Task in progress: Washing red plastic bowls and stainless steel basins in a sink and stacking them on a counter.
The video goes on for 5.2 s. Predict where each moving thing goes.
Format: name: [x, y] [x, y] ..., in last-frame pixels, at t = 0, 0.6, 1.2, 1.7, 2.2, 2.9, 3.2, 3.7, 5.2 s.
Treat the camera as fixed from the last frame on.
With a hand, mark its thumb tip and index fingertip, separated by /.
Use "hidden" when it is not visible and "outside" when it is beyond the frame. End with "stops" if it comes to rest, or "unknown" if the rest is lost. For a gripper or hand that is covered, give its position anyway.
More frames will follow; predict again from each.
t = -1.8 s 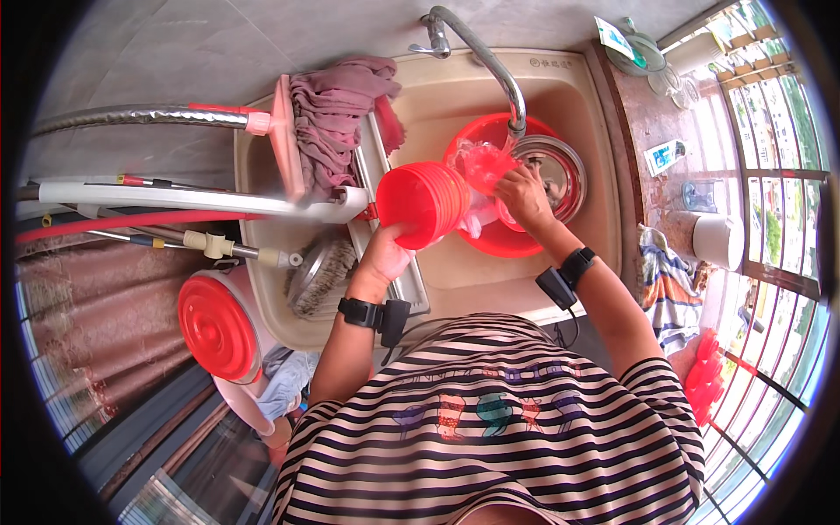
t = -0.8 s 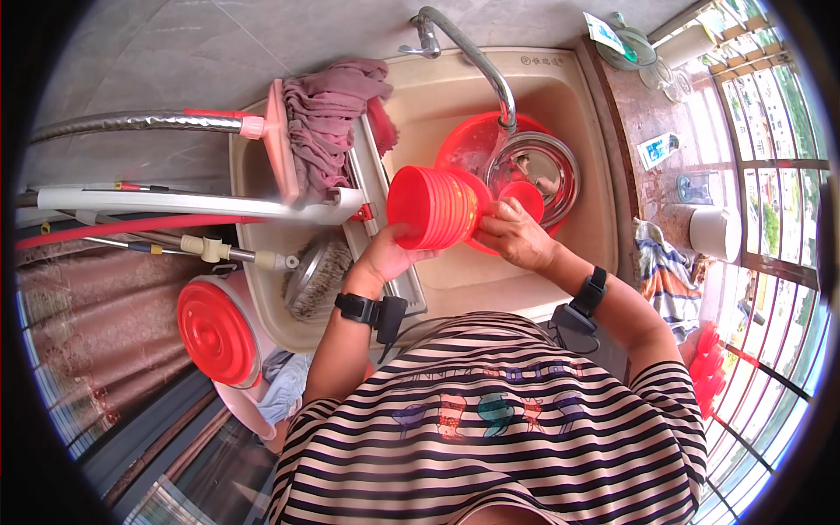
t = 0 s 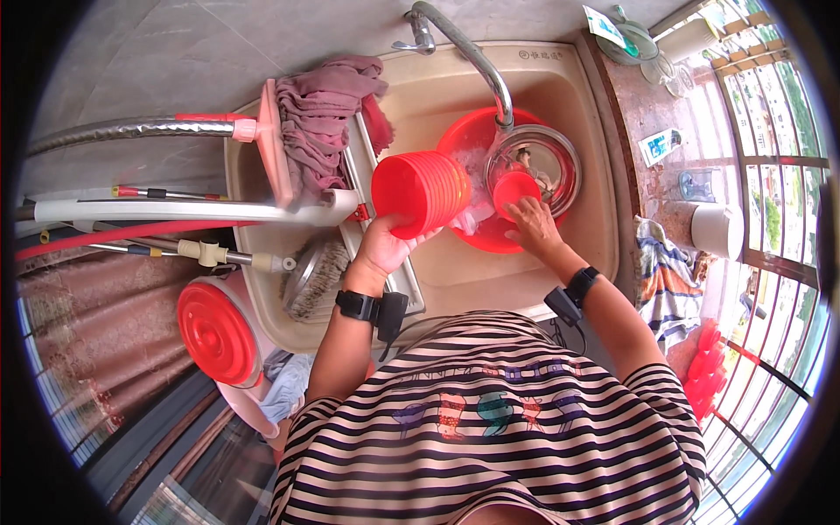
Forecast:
stack of red plastic bowls: [420, 193] [414, 201] [416, 202] [427, 213] [422, 213] [413, 232] [406, 228] [434, 227] [610, 453]
red plastic bowl: [516, 193] [483, 170] [483, 193] [469, 219] [465, 214] hidden hidden hidden hidden
metal faucet handle: [407, 46] [407, 46] [407, 46] [407, 46] [407, 46] [407, 36] [420, 29] [419, 43] hidden
left hand: [405, 209]/[423, 192] [399, 216]/[410, 197] [399, 219]/[414, 202] [407, 228]/[428, 212] [398, 228]/[430, 207] [398, 249]/[408, 223] [391, 252]/[401, 222] [415, 244]/[426, 218] [610, 447]/[617, 442]
right hand: [513, 222]/[508, 208] [496, 193]/[493, 188] [500, 223]/[492, 216] [488, 252]/[471, 242] [488, 249]/[466, 240] [421, 66]/[419, 57] [444, 67]/[436, 47] [498, 222]/[501, 179] [613, 473]/[617, 452]

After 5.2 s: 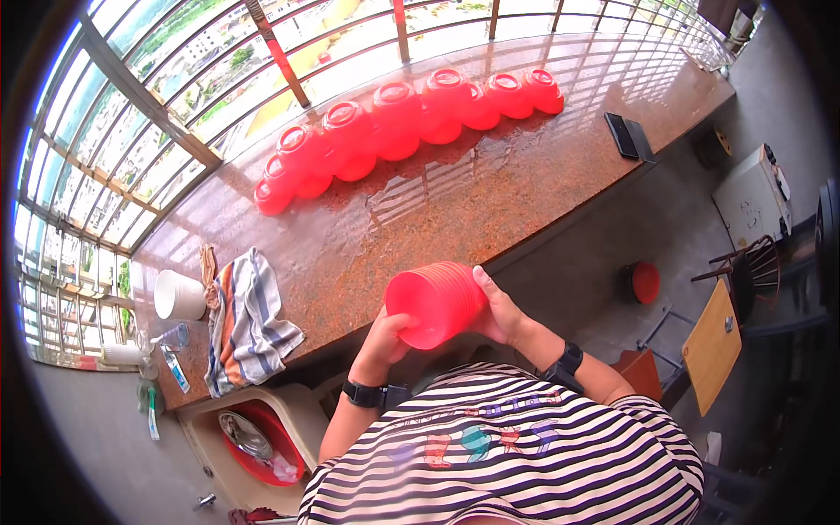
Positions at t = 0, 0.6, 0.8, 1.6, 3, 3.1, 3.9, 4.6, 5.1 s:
stack of red plastic bowls: [434, 303] [466, 236] [469, 235] [451, 205] [505, 179] [487, 196] [433, 251] [443, 203] [430, 208]
red plastic bowl: hidden hidden hidden hidden [532, 110] [490, 77] [305, 117] [312, 118] [312, 118]
red plastic bowl: hidden [558, 176] [556, 104] [489, 76] stops
left hand: [417, 320]/[423, 288] [457, 254]/[453, 227] [467, 256]/[455, 231] [449, 220]/[435, 200] [502, 194]/[486, 173] [486, 212]/[467, 191] [435, 270]/[410, 248] [440, 225]/[414, 199] [433, 228]/[407, 207]
right hand: [478, 266]/[442, 275] [557, 173]/[551, 151] [551, 121]/[551, 80] [490, 98]/[473, 62] [538, 104]/[514, 90] [500, 85]/[471, 58] [309, 139]/[288, 108] [434, 147]/[413, 172] [408, 106]/[388, 84]

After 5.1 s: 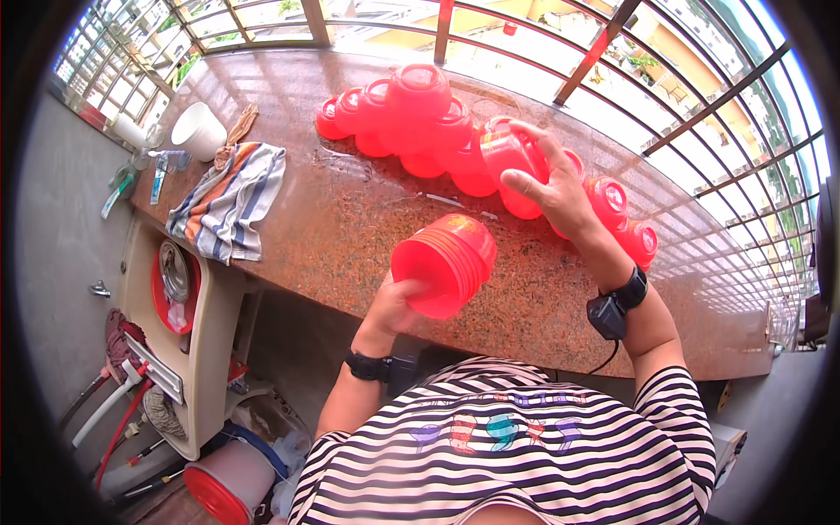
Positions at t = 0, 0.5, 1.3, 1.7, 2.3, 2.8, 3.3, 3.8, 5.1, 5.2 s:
stack of red plastic bowls: [442, 266] [430, 277] [486, 279] [481, 278] [467, 284] [509, 298] [522, 298] [508, 288] [564, 307] [554, 301]
red plastic bowl: [512, 156] [479, 111] [488, 116] stops
red plastic bowl: hidden hidden [519, 257] [574, 160] [547, 142] stops
red plastic bowl: hidden hidden hidden hidden hidden hidden [576, 281] [610, 171] [603, 178] [603, 178]
left hand: [426, 286]/[427, 244] [416, 296]/[413, 257] [467, 292]/[477, 248] [467, 290]/[475, 258] [454, 297]/[460, 265] [492, 306]/[503, 264] [513, 304]/[522, 268] [494, 296]/[502, 269] [547, 306]/[559, 270] [546, 304]/[558, 269]
right hand: [502, 177]/[509, 131] [469, 132]/[477, 84] [536, 261]/[510, 234] [562, 191]/[586, 133] [538, 171]/[551, 116] [558, 285]/[535, 257] [583, 296]/[576, 254] [594, 198]/[618, 148] [609, 300]/[590, 276] [618, 298]/[604, 271]

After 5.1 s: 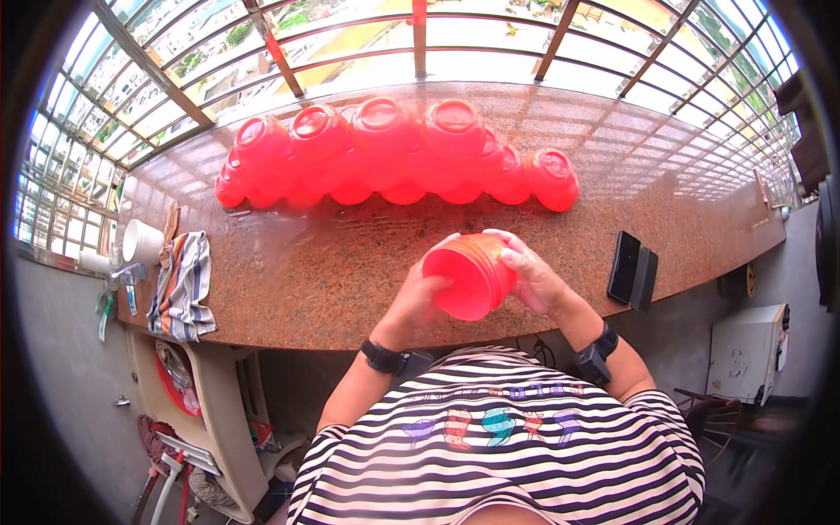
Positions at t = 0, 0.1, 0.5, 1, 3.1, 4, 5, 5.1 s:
stack of red plastic bowls: [469, 276] [462, 273] [450, 266] [444, 264] hidden [419, 277] [351, 288] [352, 288]
red plastic bowl: [499, 260] [500, 252] [548, 151] [532, 152] hidden hidden hidden hidden
red plastic bowl: hidden hidden hidden hidden hidden [436, 253] [276, 112] [277, 113]
left hand: [452, 281]/[457, 239] [452, 279]/[456, 239] [439, 274]/[442, 247] [432, 274]/[433, 246] unknown
right hand: [506, 252]/[487, 233] [515, 245]/[501, 222] [540, 169]/[555, 127] [526, 173]/[532, 128] [513, 170]/[507, 109] [438, 274]/[422, 233] [276, 139]/[258, 96] [276, 141]/[258, 99]

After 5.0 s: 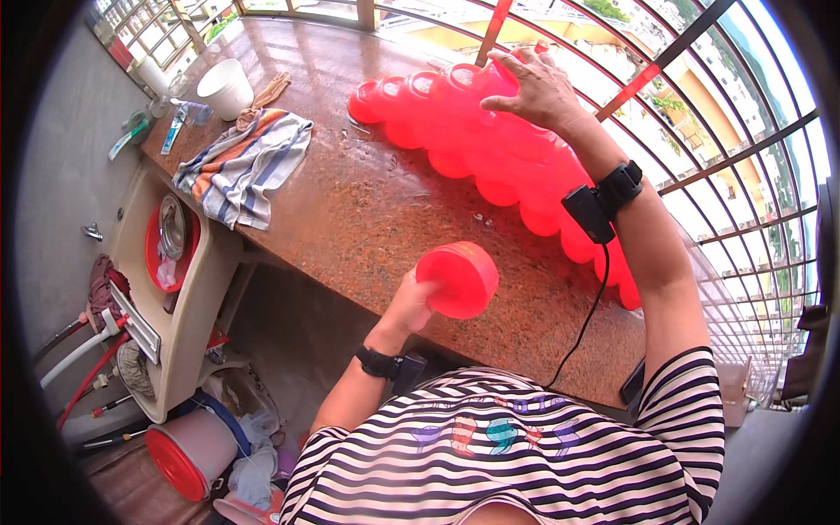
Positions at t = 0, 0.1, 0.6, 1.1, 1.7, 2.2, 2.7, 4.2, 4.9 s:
stack of red plastic bowls: [457, 280] [457, 279] [465, 272] [505, 284] hidden hidden hidden hidden hidden
red plastic bowl: hidden hidden hidden [527, 266] [584, 132] [575, 133] [583, 138] stops
red plastic bowl: hidden hidden hidden hidden [485, 269] [488, 270] [529, 291] [629, 185] [626, 183]
left hand: [444, 279]/[450, 258] [444, 278]/[450, 258] [451, 271]/[458, 251] [493, 272]/[500, 252] [477, 270]/[482, 252] [482, 273]/[487, 254] [517, 283]/[525, 272] [508, 299]/[510, 272] [503, 297]/[509, 271]
right hand: [489, 103]/[496, 53] [486, 105]/[492, 55] [507, 144]/[517, 92] [535, 268]/[510, 242] [566, 157]/[583, 100] [560, 155]/[573, 99] [563, 303]/[551, 264] [610, 206]/[640, 161] [608, 208]/[640, 158]

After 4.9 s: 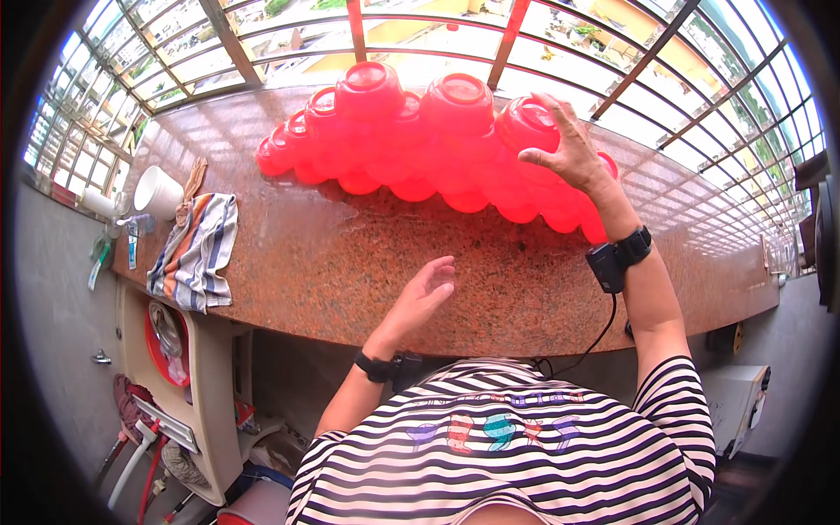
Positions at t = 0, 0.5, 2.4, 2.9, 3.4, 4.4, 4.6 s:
left hand: [452, 288]/[451, 260] [442, 292]/[445, 266] [327, 487]/[322, 479] [346, 499]/[342, 492] [279, 465]/[276, 456] [145, 375]/[144, 371] [156, 364]/[156, 362]
right hand: [518, 160]/[535, 94] [593, 183]/[614, 144] [428, 405]/[428, 397] [429, 405]/[431, 398] [394, 391]/[395, 384] [251, 360]/[251, 353] [186, 357]/[187, 350]

